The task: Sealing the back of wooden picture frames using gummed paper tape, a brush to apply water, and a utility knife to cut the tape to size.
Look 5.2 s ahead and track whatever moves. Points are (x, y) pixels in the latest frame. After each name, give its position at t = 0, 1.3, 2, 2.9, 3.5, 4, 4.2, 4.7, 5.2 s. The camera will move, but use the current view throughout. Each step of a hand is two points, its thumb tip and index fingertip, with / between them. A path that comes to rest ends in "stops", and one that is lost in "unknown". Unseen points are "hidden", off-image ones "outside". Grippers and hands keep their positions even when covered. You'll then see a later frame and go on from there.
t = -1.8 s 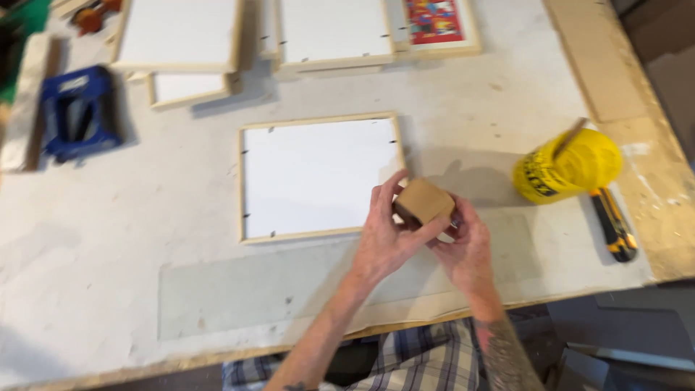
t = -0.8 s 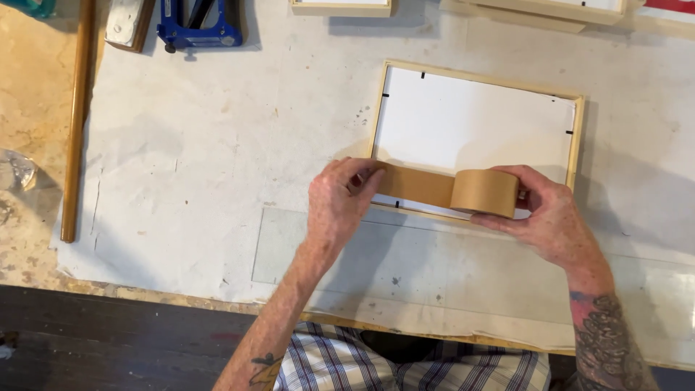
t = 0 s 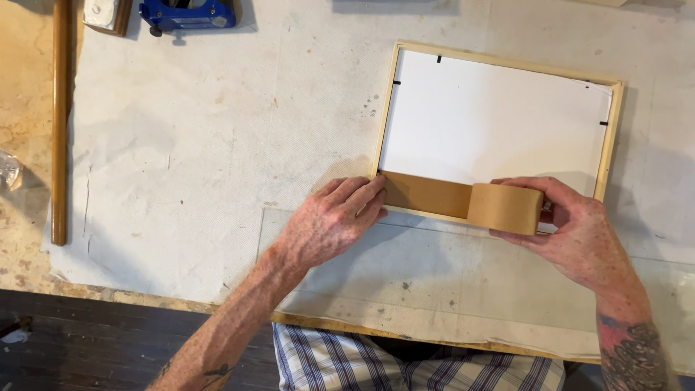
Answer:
roll of brown paper tape: (505, 209) (638, 225) (650, 224) (661, 230) outside stops
left hand: (382, 204)/(378, 198) (385, 212)/(387, 200) (397, 213)/(394, 200) (392, 213)/(387, 204) (385, 212)/(381, 203) (380, 198)/(376, 195) (381, 198)/(378, 194) (380, 197)/(376, 193) (393, 189)/(381, 188)
right hand: (498, 237)/(501, 185) (640, 264)/(654, 210) (651, 256)/(663, 208) (631, 252)/(621, 213) (594, 234)/(589, 212) (594, 222)/(595, 209) (596, 211)/(596, 207) (590, 226)/(600, 207) (592, 225)/(597, 203)

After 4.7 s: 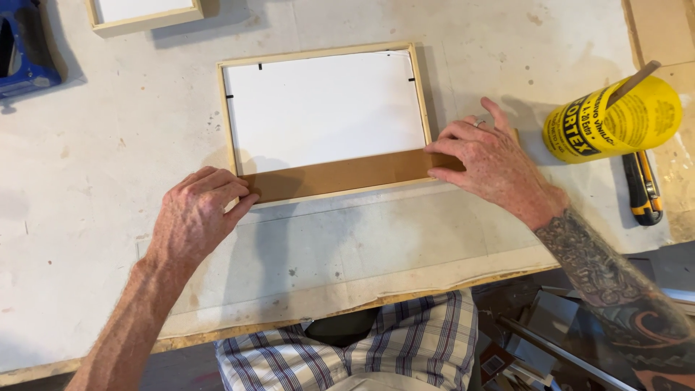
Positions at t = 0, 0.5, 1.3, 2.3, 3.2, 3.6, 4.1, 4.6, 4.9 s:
roll of brown paper tape: (510, 139) (510, 139) (501, 139) (491, 139) stops
left hand: (250, 198)/(245, 195) (262, 187)/(251, 190) (444, 164)/(437, 167) (510, 222)/(514, 175) (511, 185)/(504, 168) (508, 175)/(502, 168) (511, 177)/(501, 168) (498, 183)/(495, 175) (506, 190)/(508, 183)
right hand: (432, 170)/(435, 152) (434, 169)/(432, 150) (488, 153)/(517, 109) (515, 219)/(525, 191) (533, 177)/(525, 170) (535, 183)/(530, 167) (532, 186)/(528, 179) (552, 187)/(560, 181) (528, 190)/(530, 182)

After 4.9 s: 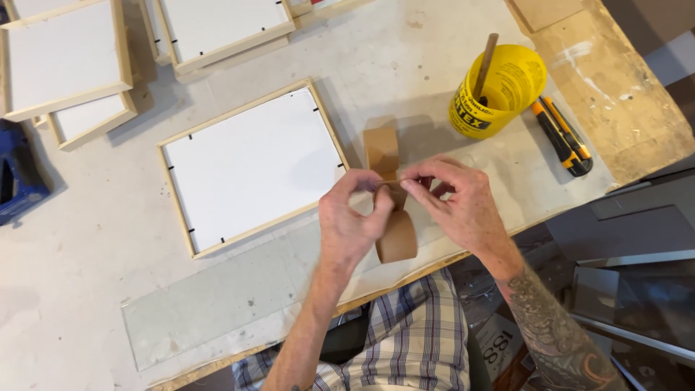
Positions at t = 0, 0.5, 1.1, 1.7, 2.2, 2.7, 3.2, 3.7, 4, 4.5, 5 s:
black and orange utility knife: (561, 136) (561, 136) (561, 136) (600, 161) (500, 183) (487, 200) (478, 195) (472, 191) (466, 177) stops
left hand: (387, 188)/(386, 182) (345, 183)/(344, 174) (374, 188)/(376, 182) (381, 181)/(373, 165) (387, 182)/(379, 167) (379, 180)/(377, 166) (379, 179)/(378, 166) (387, 184)/(383, 168) (395, 185)/(390, 167) (402, 186)/(396, 165) (402, 193)/(400, 169)
right hand: (406, 183)/(403, 176) (414, 186)/(413, 184) (490, 167)/(494, 163) (582, 169)/(607, 147) (509, 198)/(502, 170) (489, 220)/(487, 183) (487, 209)/(474, 181) (479, 206)/(467, 180) (469, 192)/(459, 163) (471, 189)/(453, 159) (480, 193)/(460, 158)

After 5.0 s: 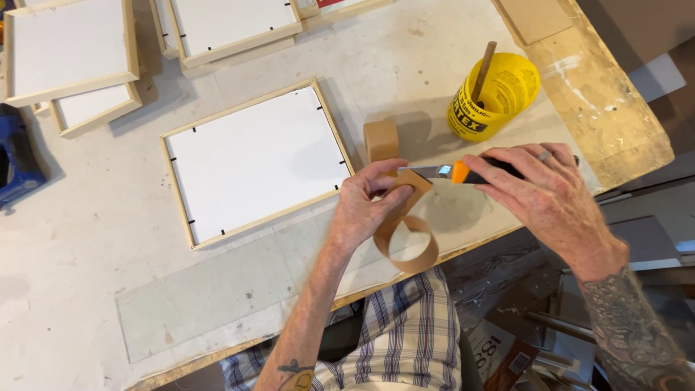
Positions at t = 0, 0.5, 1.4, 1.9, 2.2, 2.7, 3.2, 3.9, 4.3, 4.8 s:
strip of brown paper tape: (407, 230) (389, 176) (326, 278) (317, 318) (334, 302) (297, 353) (327, 336) outside (310, 294) (292, 265)
black and orange utility knife: (474, 172) (599, 148) (561, 176) stops
left hand: (409, 189)/(408, 166) (380, 121)/(387, 112) (296, 236)/(302, 215) (277, 264)/(292, 250) (278, 266)/(288, 254) (211, 354)/(199, 349) outside (299, 324)/(303, 315) (225, 303)/(216, 296) (304, 286)/(300, 266)
right hand: (485, 191)/(468, 155) (591, 157)/(611, 137) (391, 185)/(386, 166) (302, 277)/(301, 265) (328, 304)/(333, 287) (393, 287)/(382, 277) (318, 255)/(302, 258) (308, 346)/(305, 330) (398, 303)/(390, 295) (393, 244)/(391, 214)

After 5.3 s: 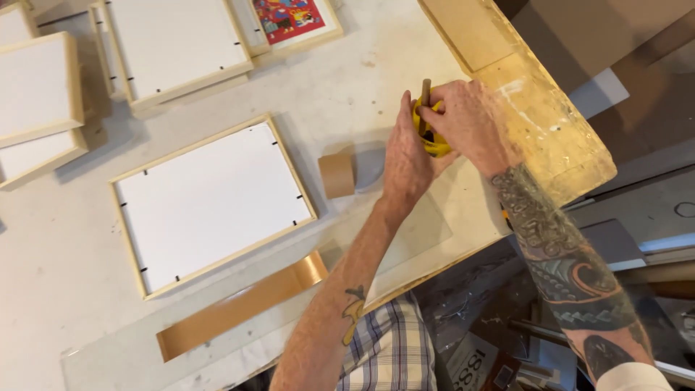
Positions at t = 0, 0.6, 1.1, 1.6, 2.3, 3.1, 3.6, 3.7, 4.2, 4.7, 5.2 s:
strip of brown paper tape: (243, 307) (243, 307) (243, 307) (243, 307) (253, 300) (253, 299) (253, 301) (256, 300) (248, 308) (244, 311) (250, 305)
foam brush with wooden handle: (426, 109) (463, 111) (473, 102) (426, 216) (233, 311) (206, 328) (263, 300) (196, 329) (343, 265) (164, 354) (156, 340)
yellow plastic container: (433, 127) (444, 130) (447, 113) stops
left hand: (458, 152)/(403, 91) (451, 161)/(437, 103) (453, 148)/(414, 91) (252, 322)/(254, 307) (186, 346)/(185, 340) (184, 347)/(182, 341) (184, 348)/(182, 343) (185, 347)/(182, 342) (178, 354)/(180, 343) (315, 324)/(283, 313) (311, 324)/(263, 303)
right hand: (412, 111)/(421, 111) (461, 104)/(466, 104) (495, 79)/(493, 78) (436, 216)/(439, 219) (234, 317)/(234, 309) (211, 334)/(208, 324) (266, 298)/(266, 291) (201, 331)/(198, 323) (340, 261)/(347, 254) (165, 357)/(174, 343) (156, 351)/(174, 337)

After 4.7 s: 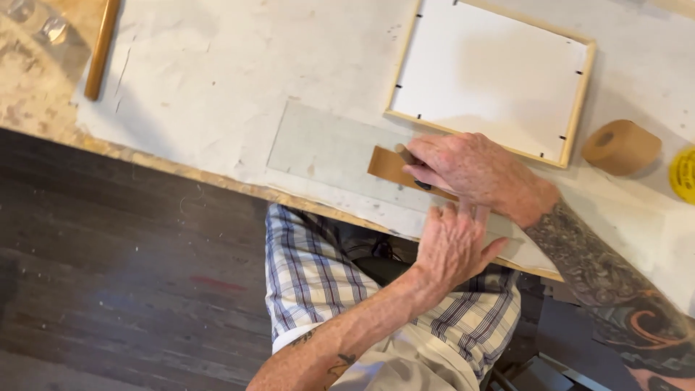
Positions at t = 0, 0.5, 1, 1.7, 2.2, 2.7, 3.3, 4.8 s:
roll of brown paper tape: (621, 148) (621, 148) (621, 148) (621, 148) (621, 148) (627, 147) (669, 95) (669, 95)
strip of brown paper tape: (440, 185) (455, 184) (448, 184) (456, 190) (458, 192) (457, 190) (458, 183) (489, 138)
foam brush with wooden handle: (413, 165) (429, 150) (396, 149) outside outside outside stops
left hand: (506, 244)/(474, 214) (501, 241)/(476, 192) (504, 238)/(470, 218) (482, 233)/(480, 193) (461, 203)/(480, 190) (459, 208)/(482, 184) (476, 199)/(484, 180) (396, 120)/(396, 88)
right hand: (411, 169)/(421, 164) (416, 158)/(431, 159) (390, 158)/(407, 157) outside outside (627, 140)/(677, 125) (638, 156)/(667, 140) (574, 159)/(583, 163)

